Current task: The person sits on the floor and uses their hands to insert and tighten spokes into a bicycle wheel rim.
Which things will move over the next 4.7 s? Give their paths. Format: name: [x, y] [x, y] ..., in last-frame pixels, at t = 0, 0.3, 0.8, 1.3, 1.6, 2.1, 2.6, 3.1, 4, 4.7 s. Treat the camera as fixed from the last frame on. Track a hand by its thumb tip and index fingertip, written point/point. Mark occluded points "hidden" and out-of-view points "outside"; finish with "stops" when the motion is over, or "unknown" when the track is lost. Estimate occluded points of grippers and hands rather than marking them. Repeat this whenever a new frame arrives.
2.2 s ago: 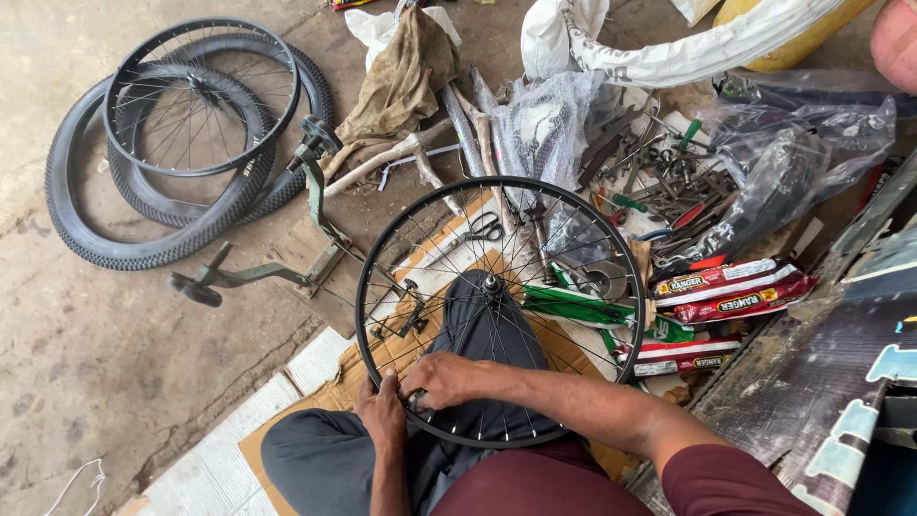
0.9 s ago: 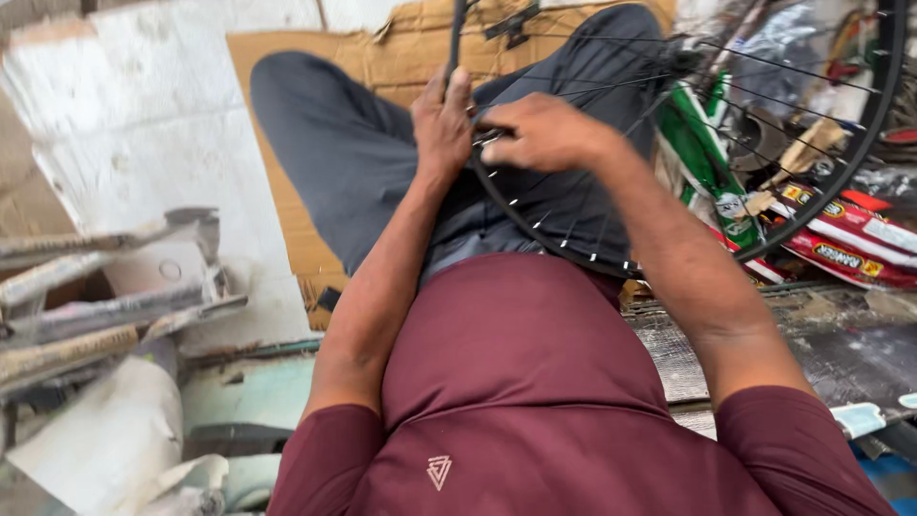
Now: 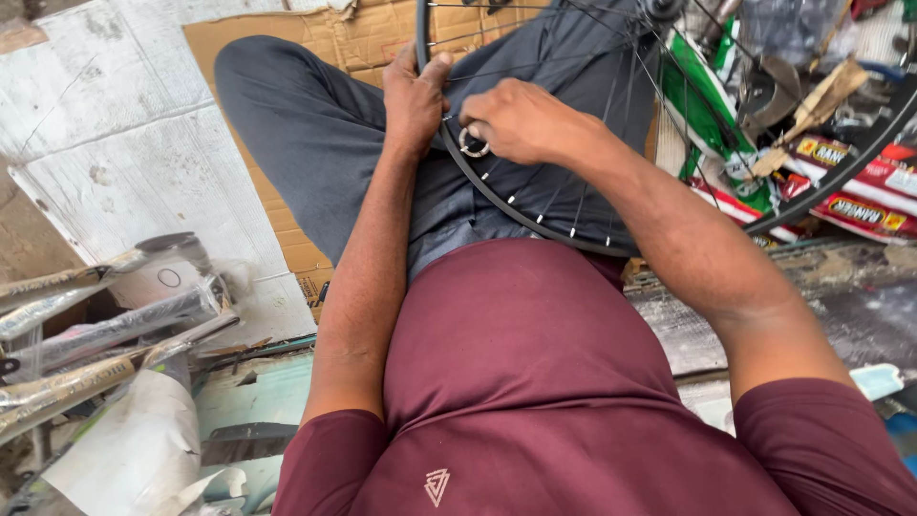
black spoked bicycle wheel: [662, 29] [656, 40] [651, 49] [648, 54] [665, 22] [672, 6] [666, 8] [662, 9] [653, 24] [666, 23]
small round metal spoke wrench: [474, 140] [470, 143] [477, 145] [473, 157] [477, 151] [481, 141] [477, 151] [492, 135] [495, 110] [497, 149]
left hand: [444, 52]/[444, 60] [440, 59]/[441, 68] [444, 53]/[444, 59] [439, 63]/[437, 53] [441, 56]/[439, 52] [448, 57]/[440, 36] [444, 59]/[436, 52] [443, 59]/[439, 42] [443, 73]/[441, 78] [450, 62]/[442, 29]
right hand: [475, 130]/[468, 123] [473, 125]/[468, 127] [482, 149]/[484, 136] [487, 158]/[481, 142] [484, 157]/[482, 143] [484, 159]/[472, 143] [482, 141]/[491, 139] [495, 139]/[498, 128] [498, 123]/[504, 108] [503, 146]/[489, 136]

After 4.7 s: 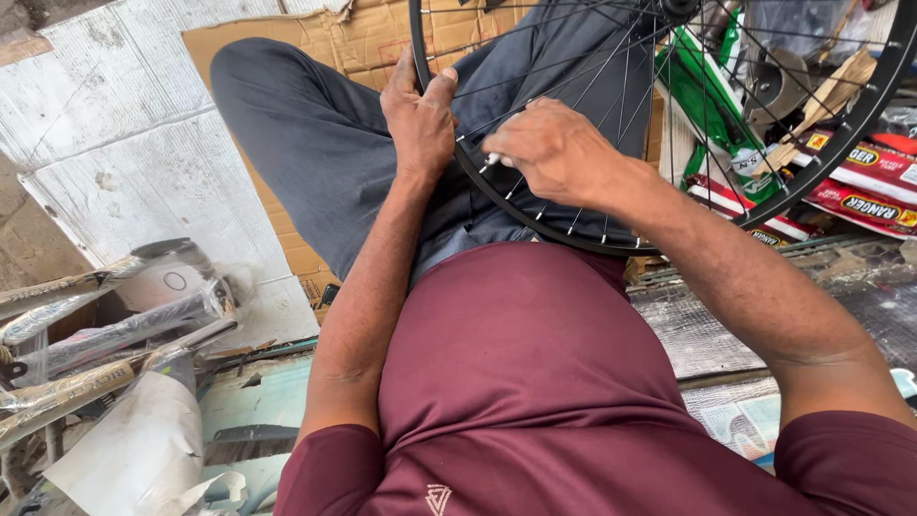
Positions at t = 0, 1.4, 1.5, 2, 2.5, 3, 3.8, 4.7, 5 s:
black spoked bicycle wheel: [666, 26] [660, 8] [661, 8] [659, 9] [673, 2] [653, 12] [655, 26] [665, 14] [664, 24]
left hand: [446, 70]/[436, 37] [448, 81]/[437, 55] [447, 81]/[437, 57] [447, 84]/[436, 53] [419, 55]/[441, 63] [427, 50]/[441, 56] [434, 59]/[442, 59] stops
right hand: [501, 155]/[486, 145] [501, 169]/[508, 145] [500, 167]/[507, 145] [515, 151]/[507, 143] [494, 177]/[477, 147] [497, 179]/[500, 168] [495, 174]/[497, 161] [503, 184]/[490, 156] [482, 167]/[494, 168]

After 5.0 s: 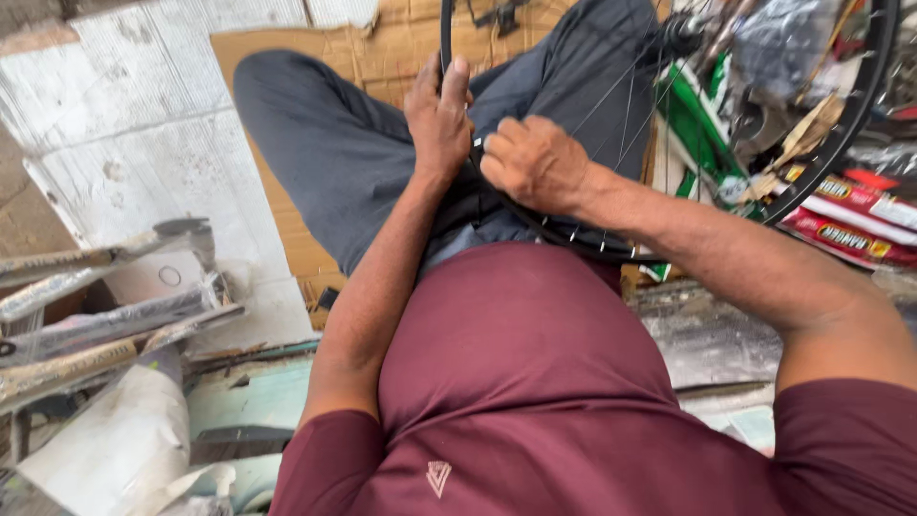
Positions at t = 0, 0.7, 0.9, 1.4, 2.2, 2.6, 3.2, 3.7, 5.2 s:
small round metal spoke wrench: [498, 162] [499, 152] [509, 143] [499, 148] [498, 145] [497, 143] [495, 151] stops
left hand: [457, 56]/[462, 70] [454, 44]/[464, 46] [451, 44]/[460, 50] [453, 35]/[463, 44] [456, 34]/[457, 21] [455, 35]/[462, 35] [454, 35]/[459, 34] [455, 46]/[457, 50] [462, 54]/[457, 43]
right hand: [496, 166]/[507, 167] [512, 154]/[487, 137] [530, 149]/[505, 135] [512, 150]/[514, 139] [492, 150]/[503, 152] [511, 144]/[493, 132] [509, 165]/[486, 133] [518, 149]/[517, 147] [504, 168]/[499, 155]

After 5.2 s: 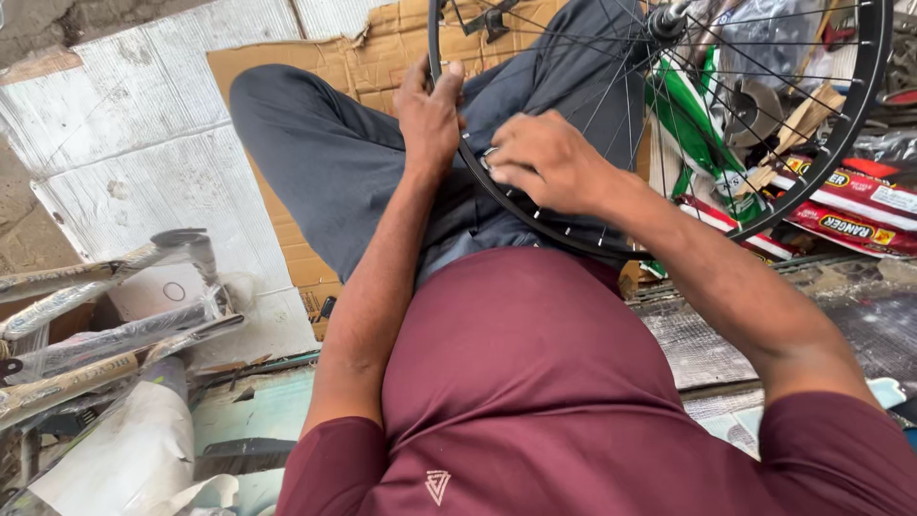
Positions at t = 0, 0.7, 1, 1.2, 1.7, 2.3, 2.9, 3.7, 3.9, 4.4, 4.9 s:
black spoked bicycle wheel: [663, 34] [669, 38] [673, 35] [666, 30] [670, 34] [662, 30] [658, 39] [662, 39] [659, 60] [660, 52] outside
small round metal spoke wrench: [490, 159] [503, 162] [493, 157] [488, 164] [493, 160] [493, 163] [497, 163] [493, 168] [497, 165] [496, 157] [488, 120]
left hand: [456, 63]/[451, 53] [463, 67]/[453, 48] [459, 72]/[456, 71] [452, 68]/[451, 76] [456, 75]/[452, 68] [455, 70]/[450, 61] [459, 69]/[449, 53] [464, 77]/[454, 65] [463, 77]/[456, 73] [460, 69]/[451, 67] outside
right hand: [500, 172]/[494, 160] [513, 178]/[507, 158] [504, 164]/[498, 153] [498, 174]/[486, 148] [502, 184]/[503, 173] [504, 175]/[500, 153] [503, 175]/[499, 164] [506, 171]/[505, 160] [507, 187]/[497, 168] [503, 149]/[511, 144] [496, 121]/[494, 98]

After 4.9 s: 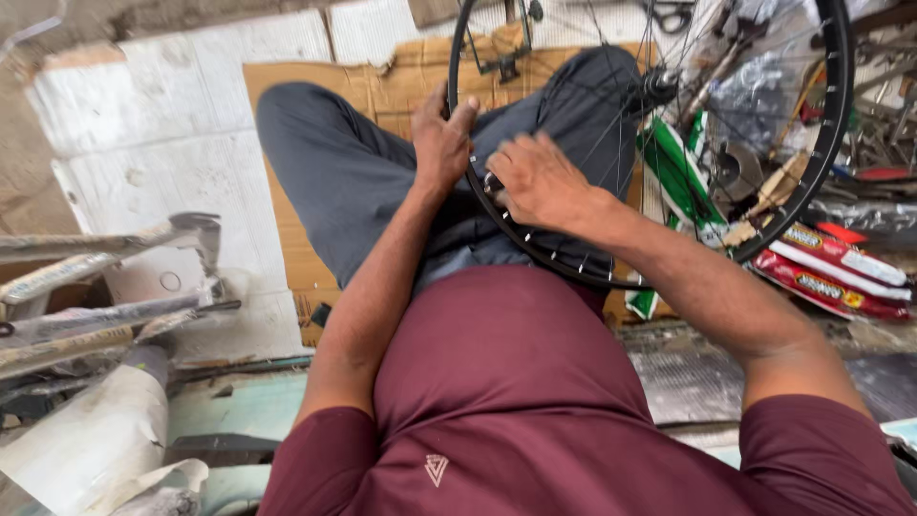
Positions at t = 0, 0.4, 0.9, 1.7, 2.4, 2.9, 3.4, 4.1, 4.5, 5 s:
black spoked bicycle wheel: [653, 89] [635, 126] [630, 139] [629, 140] [632, 155] [636, 153] [638, 140] stops
small round metal spoke wrench: [493, 185] [514, 208] [484, 228] [517, 206] [489, 215] [486, 222] [485, 221] [489, 216] [489, 223] [489, 226]
left hand: [472, 92]/[465, 88] [467, 146]/[464, 145] [466, 154]/[464, 155] [464, 153]/[465, 155] [467, 152]/[464, 146] [471, 146]/[467, 139] [469, 147]/[466, 135] [470, 152]/[467, 144] stops
right hand: [499, 187]/[499, 168] [512, 218]/[520, 203] [494, 226]/[490, 216] [517, 215]/[525, 204] [486, 213]/[486, 204] [502, 223]/[497, 213] [501, 223]/[495, 209] [499, 238]/[500, 223] [495, 231]/[492, 212] [496, 233]/[494, 210]

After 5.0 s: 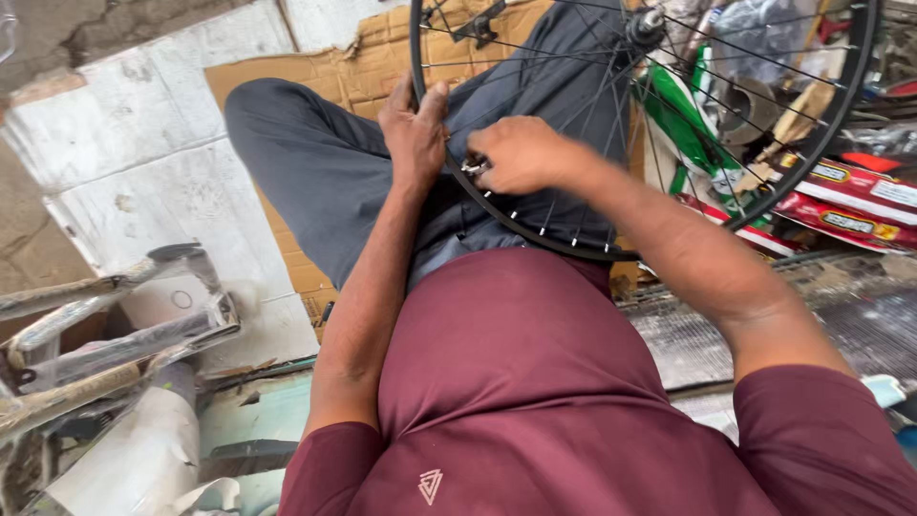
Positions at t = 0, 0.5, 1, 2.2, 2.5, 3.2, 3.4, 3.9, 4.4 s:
black spoked bicycle wheel: [643, 37] [640, 45] [641, 39] [635, 39] [631, 35] [621, 48] [624, 45] [622, 42] [649, 47]
small round metal spoke wrench: [474, 165] [467, 170] [471, 163] [470, 174] [467, 181] [471, 176] [471, 172] [498, 150] [499, 161]
left hand: [442, 79]/[437, 72] [440, 83]/[436, 78] [443, 89]/[439, 82] [433, 104]/[426, 91] [432, 108]/[425, 93] [430, 105]/[427, 90] [432, 104]/[423, 80] [432, 102]/[426, 83] [437, 101]/[436, 88]
right hand: [483, 172]/[478, 146] [485, 163]/[481, 152] [491, 185]/[484, 165] [479, 197]/[463, 168] [482, 191]/[475, 178] [483, 188]/[487, 179] [485, 193]/[476, 173] [491, 168]/[504, 144] [494, 176]/[499, 152]

